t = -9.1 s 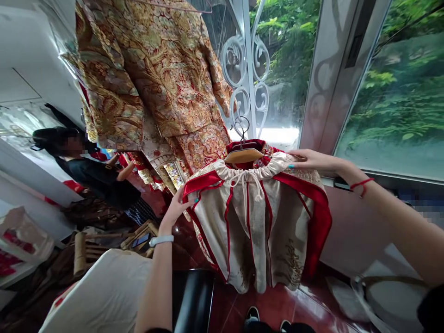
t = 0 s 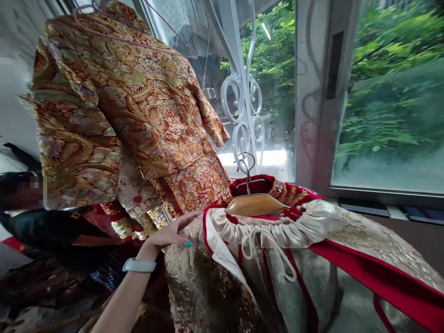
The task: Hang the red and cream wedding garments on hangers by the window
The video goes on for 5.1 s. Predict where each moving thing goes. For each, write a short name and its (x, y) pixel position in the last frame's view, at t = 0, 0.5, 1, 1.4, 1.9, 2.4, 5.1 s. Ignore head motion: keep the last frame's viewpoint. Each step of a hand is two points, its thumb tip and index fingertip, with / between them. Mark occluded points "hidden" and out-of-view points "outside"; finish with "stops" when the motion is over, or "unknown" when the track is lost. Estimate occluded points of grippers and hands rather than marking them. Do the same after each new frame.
cream sequined jacket with red trim: (205, 277) (216, 274) (212, 264) (213, 268) (220, 280) (211, 255) (254, 239)
left hand: (190, 245)/(204, 214) (212, 235)/(219, 214) (210, 232)/(213, 215) (205, 232)/(209, 217) (204, 235)/(210, 224) (339, 286)/(365, 271) unknown

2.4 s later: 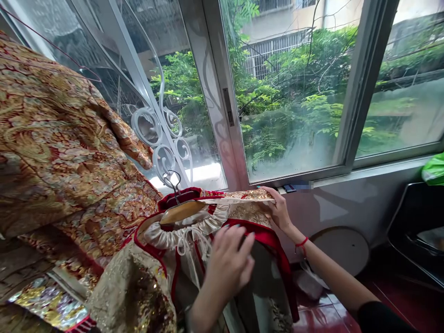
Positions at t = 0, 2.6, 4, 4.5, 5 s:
cream sequined jacket with red trim: (142, 291) (193, 253) (199, 259) (204, 248) (189, 255)
right hand: (266, 199)/(259, 190) (270, 225)/(265, 215) (247, 210)/(246, 213) (264, 198)/(266, 200) (284, 241)/(273, 225)

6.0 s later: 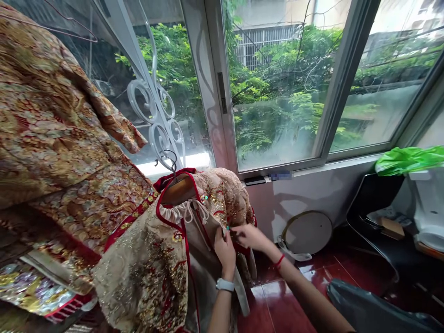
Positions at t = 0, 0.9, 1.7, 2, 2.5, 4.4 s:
cream sequined jacket with red trim: (180, 245) (186, 243) (204, 243) (200, 246) (191, 237) (176, 242)
left hand: (227, 233)/(223, 228) (228, 232)/(217, 222) (179, 277)/(183, 262) (195, 248)/(187, 231) (176, 299)/(152, 296) (251, 264)/(252, 255)
right hand: (240, 235)/(230, 228) (214, 184)/(213, 185) (229, 196)/(226, 190) (227, 197)/(224, 192) (254, 234)/(259, 218) (251, 231)/(244, 230)

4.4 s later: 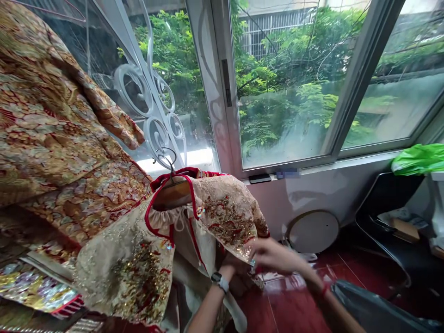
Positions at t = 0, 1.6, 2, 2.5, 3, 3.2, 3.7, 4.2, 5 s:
cream sequined jacket with red trim: (177, 240) (189, 238) (202, 227) (191, 223) (198, 234) (191, 235) (190, 230) (190, 232) (202, 233)
wooden hanger: (173, 192) hidden (183, 177) (180, 178) (180, 178) (181, 176) (183, 176) (183, 189) (183, 189)
right hand: (255, 232)/(247, 230) (279, 160)/(281, 169) (249, 252)/(238, 248) (266, 234)/(257, 225) (220, 259)/(217, 253) (229, 255)/(228, 255) (222, 253)/(222, 254) (220, 243)/(221, 243) (222, 264)/(226, 268)

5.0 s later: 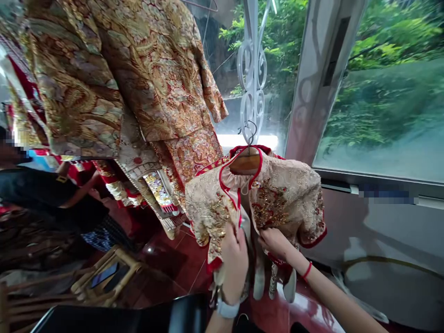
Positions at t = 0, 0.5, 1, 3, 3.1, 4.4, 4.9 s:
cream sequined jacket with red trim: (253, 203) (233, 215) (226, 214) (250, 210) (252, 211) (246, 205) (246, 204)
left hand: (236, 224)/(235, 218) (259, 226)/(260, 217) (253, 212)/(250, 202) (237, 271)/(235, 276) (238, 273)/(236, 276) (253, 277)/(250, 279) (256, 273)/(252, 271)

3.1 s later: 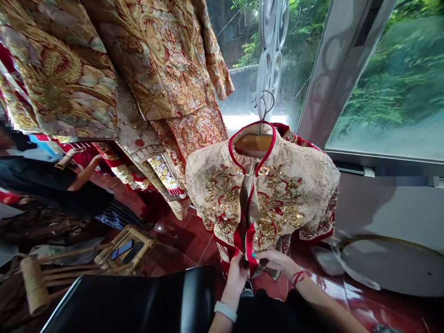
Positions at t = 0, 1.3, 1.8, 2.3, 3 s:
left hand: (246, 251)/(245, 254) (262, 256)/(259, 257) (267, 252)/(262, 251) stops
right hand: (253, 259)/(253, 256) (280, 261)/(286, 263) (272, 254)/(271, 246) (270, 251)/(270, 240) (270, 252)/(270, 238)

